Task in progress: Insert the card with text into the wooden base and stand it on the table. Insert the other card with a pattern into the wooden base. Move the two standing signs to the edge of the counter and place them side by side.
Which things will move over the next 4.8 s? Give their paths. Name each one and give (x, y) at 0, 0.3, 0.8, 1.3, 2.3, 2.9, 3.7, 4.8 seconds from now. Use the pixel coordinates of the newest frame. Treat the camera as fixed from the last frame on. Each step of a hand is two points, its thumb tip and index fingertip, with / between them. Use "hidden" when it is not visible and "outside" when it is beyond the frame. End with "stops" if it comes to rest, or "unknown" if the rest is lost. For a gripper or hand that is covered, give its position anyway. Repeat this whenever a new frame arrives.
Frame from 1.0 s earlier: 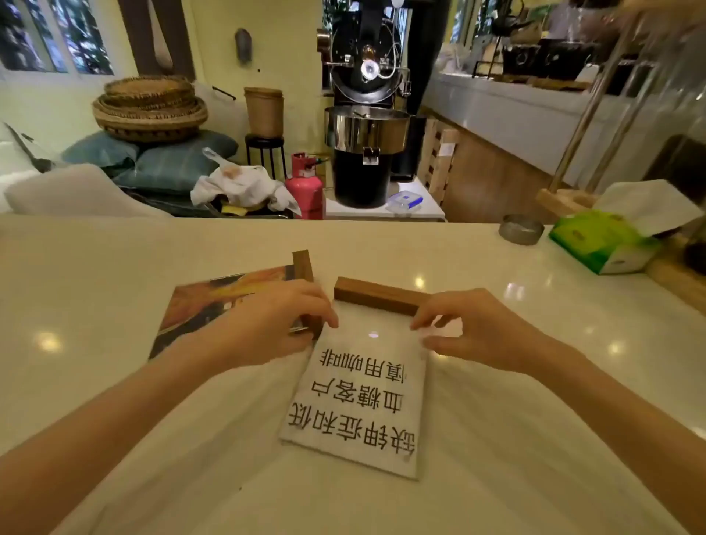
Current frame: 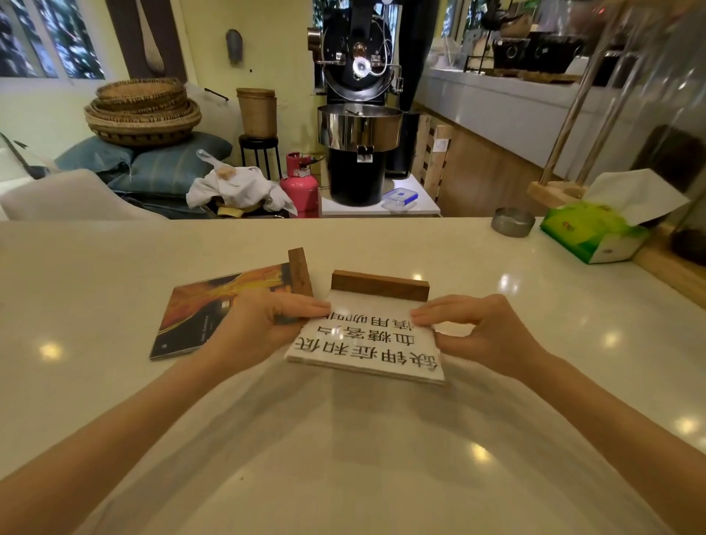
white text sign with wooden base: (371, 329) (385, 266) (382, 242) (381, 241) (387, 231) (387, 231) (387, 231) (381, 242)
colorful picture sign with wooden base: (224, 306) (224, 306) (224, 306) (224, 306) (231, 306) (224, 282) (237, 249) (236, 257)
left hand: (313, 326)/(328, 300) (334, 265)/(340, 249) (343, 231)/(341, 222) (342, 228)/(344, 221) (226, 339)/(237, 349) (219, 304)/(230, 309) (229, 267)/(232, 272) (239, 299)/(236, 269)
right hand: (425, 337)/(413, 316) (429, 277)/(426, 265) (422, 248)/(421, 243) (422, 254)/(420, 240) (234, 262)/(235, 264) (232, 244)/(228, 247) (264, 235)/(252, 219) (413, 268)/(426, 243)

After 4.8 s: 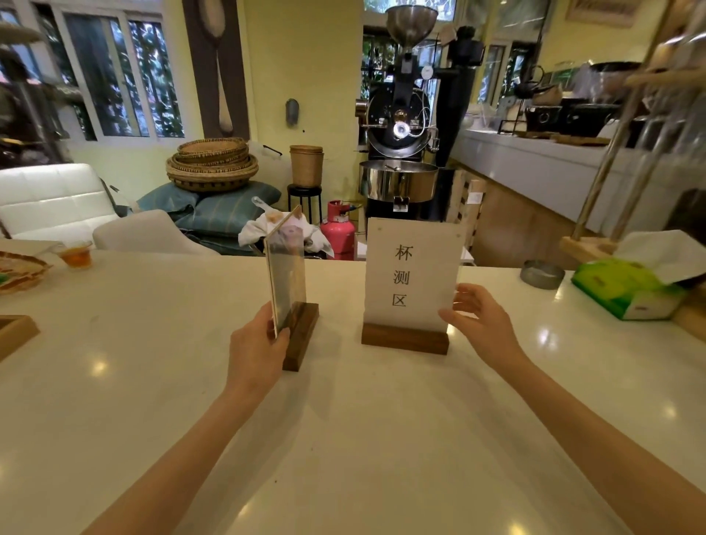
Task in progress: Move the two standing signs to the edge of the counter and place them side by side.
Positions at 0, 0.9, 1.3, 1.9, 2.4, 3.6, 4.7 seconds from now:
white text sign with wooden base: (410, 285) (473, 290) (597, 305) outside outside outside outside
colorful picture sign with wooden base: (289, 289) (386, 294) (529, 300) (684, 303) outside outside outside
left hand: (285, 325)/(285, 299) (391, 332)/(394, 300) (535, 342)/(530, 309) outside/(685, 322) outside outside outside
right hand: (439, 310)/(452, 289) (494, 322)/(499, 317) (615, 344)/(630, 351) outside outside outside outside

